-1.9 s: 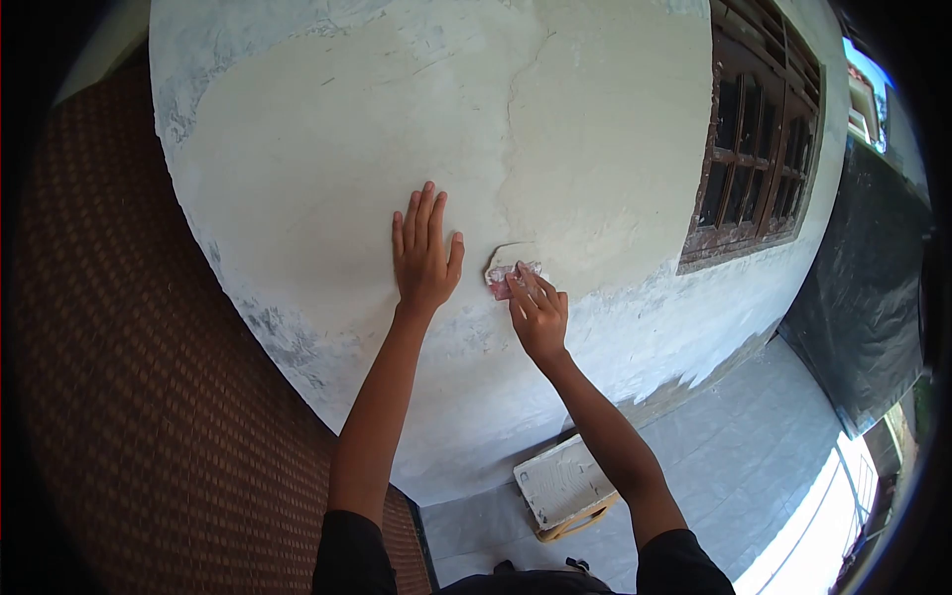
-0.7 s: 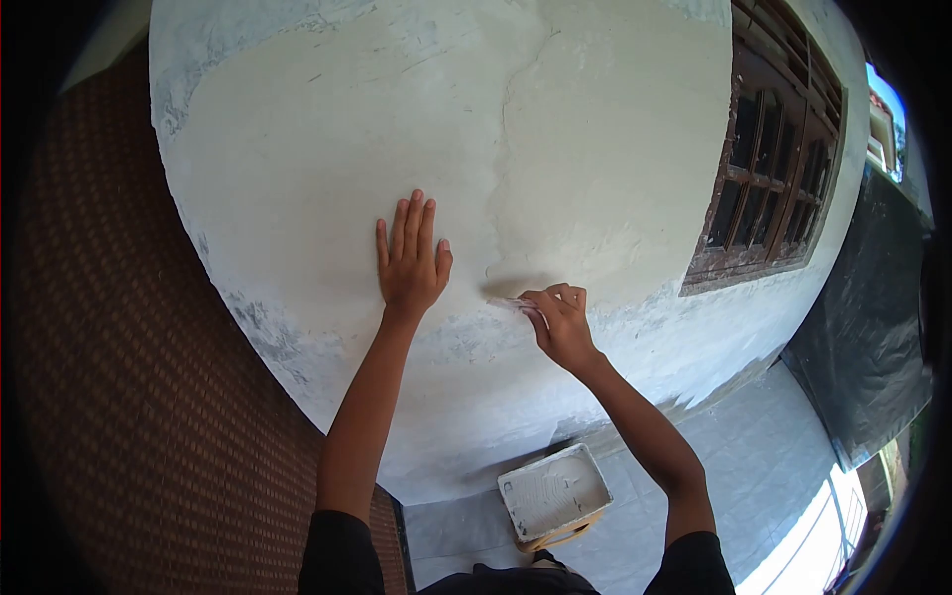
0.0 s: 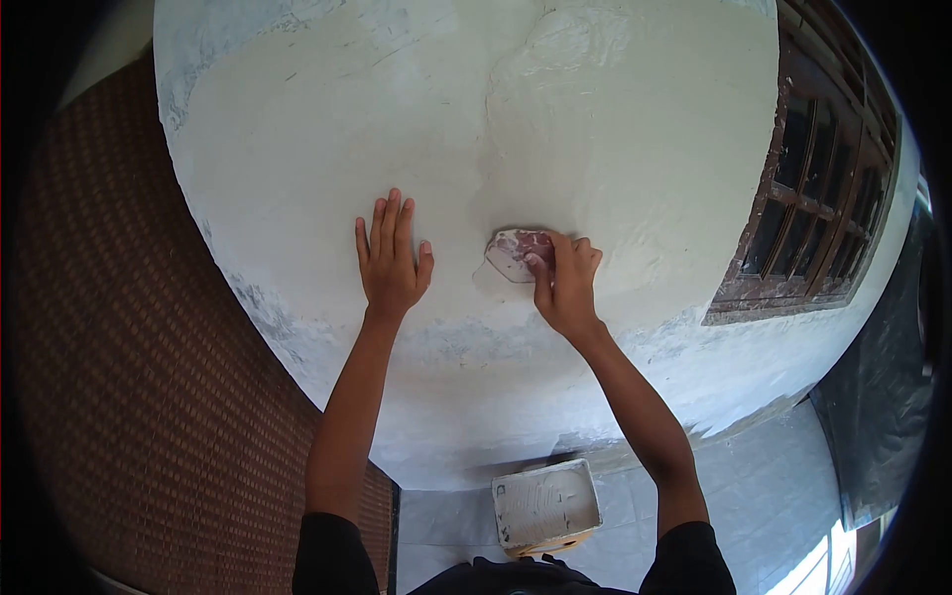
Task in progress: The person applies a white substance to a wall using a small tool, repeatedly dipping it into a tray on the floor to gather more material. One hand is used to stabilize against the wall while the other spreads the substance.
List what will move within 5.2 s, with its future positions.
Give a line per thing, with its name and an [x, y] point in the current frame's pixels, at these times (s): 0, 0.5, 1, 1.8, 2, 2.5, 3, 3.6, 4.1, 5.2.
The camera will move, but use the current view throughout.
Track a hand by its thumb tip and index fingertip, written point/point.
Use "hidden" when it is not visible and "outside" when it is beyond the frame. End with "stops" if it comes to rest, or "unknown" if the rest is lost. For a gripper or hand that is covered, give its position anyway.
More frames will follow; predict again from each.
small reddish putty scraper: [519, 253] [573, 233] [609, 222] [590, 250] [510, 285] [594, 264] [555, 278] [551, 248] [526, 261] [525, 248]
right hand: [545, 255]/[554, 230] [588, 244]/[601, 225] [598, 231]/[614, 214] [582, 257]/[596, 243] [531, 285]/[545, 266] [590, 272]/[607, 260] [563, 284]/[579, 267] [559, 258]/[573, 242] [537, 267]/[546, 248] [543, 246]/[557, 227]

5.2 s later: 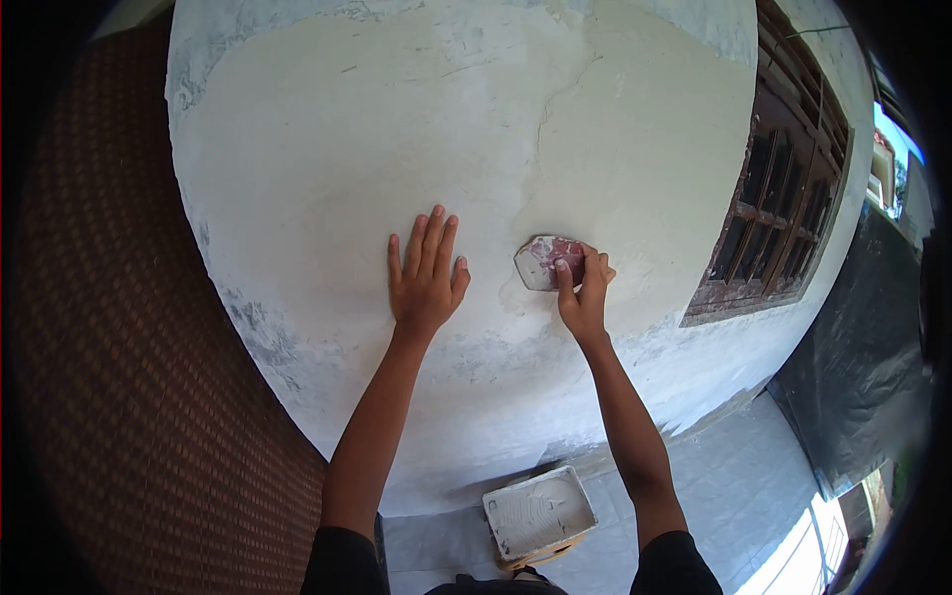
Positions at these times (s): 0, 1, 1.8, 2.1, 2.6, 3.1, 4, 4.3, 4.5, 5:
small reddish putty scraper: [549, 263] [610, 264] [575, 296] [641, 293] [611, 390] [575, 476] [547, 514] [556, 537] [553, 533] [544, 531]
left hand: [455, 259]/[451, 219] [455, 259]/[450, 219] [456, 261]/[448, 219] [469, 278]/[452, 242] [485, 405]/[466, 381] [496, 513]/[480, 502] unknown
right hand: [566, 262]/[576, 244] [605, 267]/[615, 257] [588, 304]/[597, 292] [651, 298]/[655, 291] [623, 387]/[618, 381] [584, 470]/[582, 465] [560, 516]/[550, 512] [566, 535]/[555, 535] [560, 530]/[553, 529] [546, 528]/[542, 529]

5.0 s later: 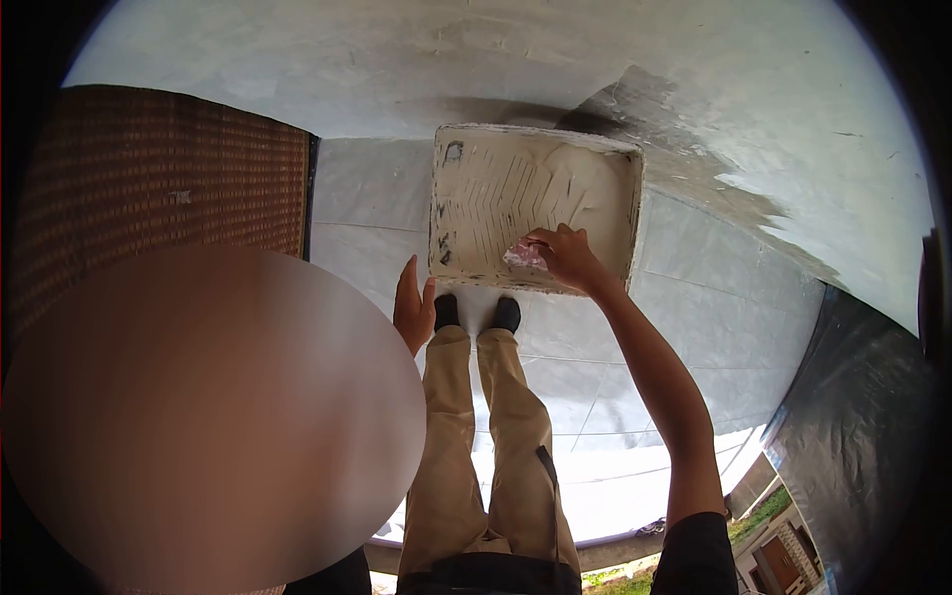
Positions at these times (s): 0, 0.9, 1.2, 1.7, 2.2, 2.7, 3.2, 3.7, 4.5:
small reddish putty scraper: [527, 254] [557, 260] [609, 274] [819, 266] hidden hidden hidden hidden hidden
left hand: [431, 280]/[413, 255] [422, 286]/[405, 262] [417, 268]/[396, 237] unknown
right hand: [534, 251]/[526, 245] [550, 245]/[543, 243] [608, 256]/[596, 254] [861, 268]/[814, 187] unknown

